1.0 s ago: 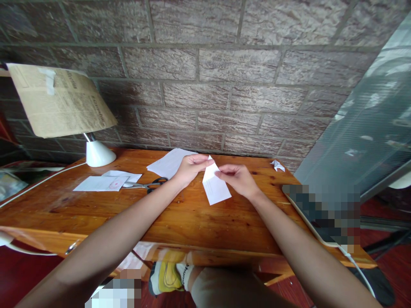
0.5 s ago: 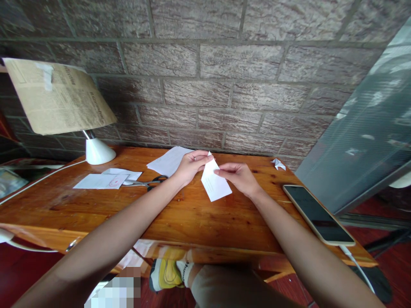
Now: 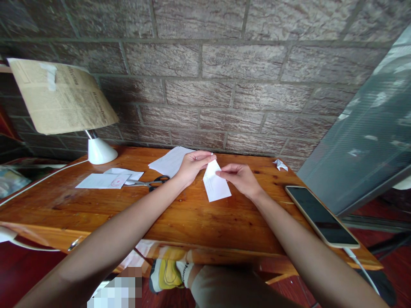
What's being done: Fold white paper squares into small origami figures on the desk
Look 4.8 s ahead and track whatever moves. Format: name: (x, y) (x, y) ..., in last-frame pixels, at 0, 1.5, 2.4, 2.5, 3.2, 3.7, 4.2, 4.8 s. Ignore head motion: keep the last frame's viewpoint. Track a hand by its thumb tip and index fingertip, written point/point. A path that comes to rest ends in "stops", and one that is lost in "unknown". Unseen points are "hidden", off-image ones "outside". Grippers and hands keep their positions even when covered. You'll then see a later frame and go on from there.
folded white paper: (216, 181) (222, 174) (224, 171) stops
left hand: (215, 158)/(212, 154) (219, 164)/(220, 167) (220, 165)/(220, 167) (220, 166)/(221, 166) (219, 164)/(220, 166) (219, 163)/(220, 165) (221, 164)/(218, 169) (221, 165)/(219, 170)
right hand: (217, 173)/(218, 174) (224, 165)/(223, 166) (226, 162)/(225, 163) (227, 161)/(225, 162) (226, 163)/(224, 159) (227, 162)/(224, 159) (226, 163)/(224, 164) (227, 161)/(228, 165)

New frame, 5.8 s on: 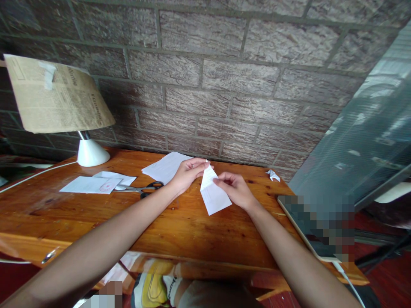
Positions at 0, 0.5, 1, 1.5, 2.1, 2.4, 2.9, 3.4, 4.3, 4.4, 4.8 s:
folded white paper: (214, 192) (214, 191) (214, 191) (214, 191) (213, 192) (213, 189) (213, 189) (215, 187) (220, 182) stops
left hand: (209, 165)/(209, 162) (208, 161)/(208, 163) (209, 164)/(207, 163) (210, 163)/(209, 163) (209, 162)/(211, 162) (212, 167)/(213, 170) (210, 163)/(214, 166) (214, 167)/(213, 174) (215, 174)/(215, 178) (215, 174)/(215, 179) (214, 175)/(218, 172)
right hand: (213, 180)/(215, 185) (213, 180)/(216, 186) (213, 180)/(215, 186) (213, 179)/(216, 185) (213, 180)/(216, 185) (213, 178)/(216, 184) (214, 177)/(213, 182) (216, 175)/(215, 180) (222, 169)/(222, 175) (222, 169)/(222, 176) (224, 167)/(225, 174)

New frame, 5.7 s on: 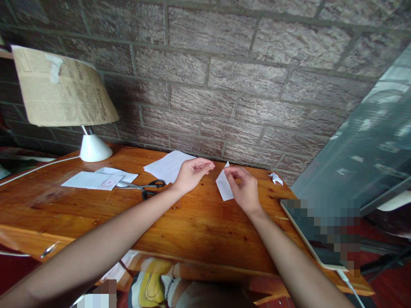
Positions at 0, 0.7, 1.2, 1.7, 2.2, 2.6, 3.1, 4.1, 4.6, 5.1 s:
folded white paper: (225, 183) (222, 189) (221, 171) (217, 187) (214, 189) (214, 192) (208, 188) (213, 185) stops
left hand: (214, 165)/(214, 164) (219, 181)/(222, 180) (218, 165)/(217, 160) (220, 168)/(220, 164) (219, 166)/(219, 162) (217, 165)/(217, 163) (211, 155)/(209, 160) (197, 145)/(202, 154) (212, 162)/(212, 160) (212, 161)/(212, 160)
right hand: (228, 171)/(224, 169) (222, 184)/(219, 181) (216, 176)/(217, 164) (222, 177)/(218, 169) (219, 179)/(215, 173) (218, 182)/(214, 176) (215, 179)/(210, 180) (219, 177)/(215, 179) stops

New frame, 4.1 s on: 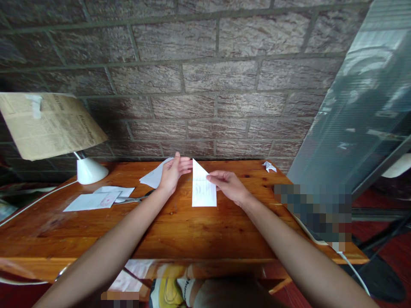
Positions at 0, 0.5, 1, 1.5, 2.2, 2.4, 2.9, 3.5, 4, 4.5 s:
folded white paper: (203, 186) (203, 186) (203, 186) (206, 184) (203, 176) (206, 184) (203, 194) (210, 183) (212, 178) (215, 177)
left hand: (181, 151)/(189, 158) (198, 163)/(199, 162) (197, 163)/(199, 161) (194, 160)/(196, 159) (197, 163)/(195, 158) (199, 166)/(199, 161) (200, 164)/(199, 164) (205, 171)/(205, 178) (206, 175)/(207, 178) (205, 179)/(210, 175)
right hand: (206, 177)/(204, 179) (205, 177)/(204, 178) (205, 178)/(204, 178) (208, 176)/(207, 175) (197, 188)/(197, 174) (207, 174)/(207, 166) (202, 180)/(204, 186) (209, 172)/(210, 178) (213, 168)/(212, 175) (215, 167)/(214, 172)

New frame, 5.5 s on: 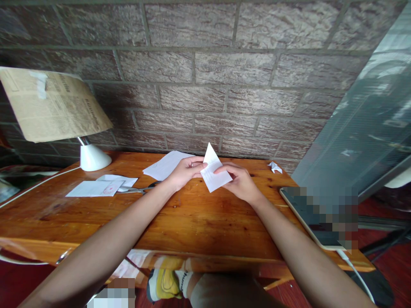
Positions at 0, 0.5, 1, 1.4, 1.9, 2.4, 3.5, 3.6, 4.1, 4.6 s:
folded white paper: (214, 171) (213, 161) (215, 162) (217, 160) (216, 166) (212, 168) stops
left hand: (209, 165)/(210, 160) (209, 168)/(211, 159) (211, 171)/(213, 162) (212, 169)/(213, 160) (212, 169)/(212, 165) (207, 161)/(205, 157) (210, 165)/(210, 163) (208, 160)/(210, 162) (206, 157)/(205, 160) (207, 157)/(209, 163)
right hand: (216, 181)/(214, 174) (215, 176)/(214, 175) (221, 165)/(220, 166) (223, 163)/(225, 165) (221, 164)/(223, 162) (216, 170)/(218, 169) (214, 173)/(216, 172) (214, 172)/(216, 172) (213, 173)/(214, 172) (213, 173)/(217, 174)

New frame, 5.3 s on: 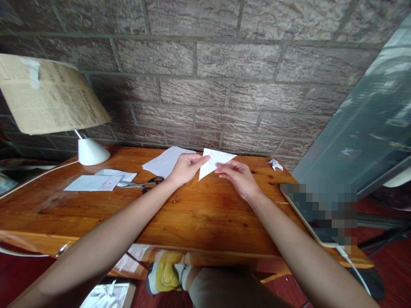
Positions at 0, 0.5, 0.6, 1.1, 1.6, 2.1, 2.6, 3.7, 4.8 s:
folded white paper: (214, 161) (219, 160) (219, 160) (223, 158) (226, 157) (227, 155) (219, 159) (220, 161) (218, 168)
left hand: (212, 157)/(206, 169) (214, 163)/(216, 168) (214, 162)/(216, 167) (216, 166)/(216, 169) (216, 167)/(214, 169) (216, 165)/(213, 167) (215, 159)/(217, 163) (217, 162)/(212, 171) (214, 174)/(222, 170)
right hand: (218, 166)/(219, 167) (220, 165)/(222, 166) (221, 164)/(222, 165) (224, 161)/(229, 165) (225, 159)/(231, 165) (228, 159)/(232, 162) (221, 163)/(224, 165) (217, 166)/(221, 172) (221, 169)/(226, 170)

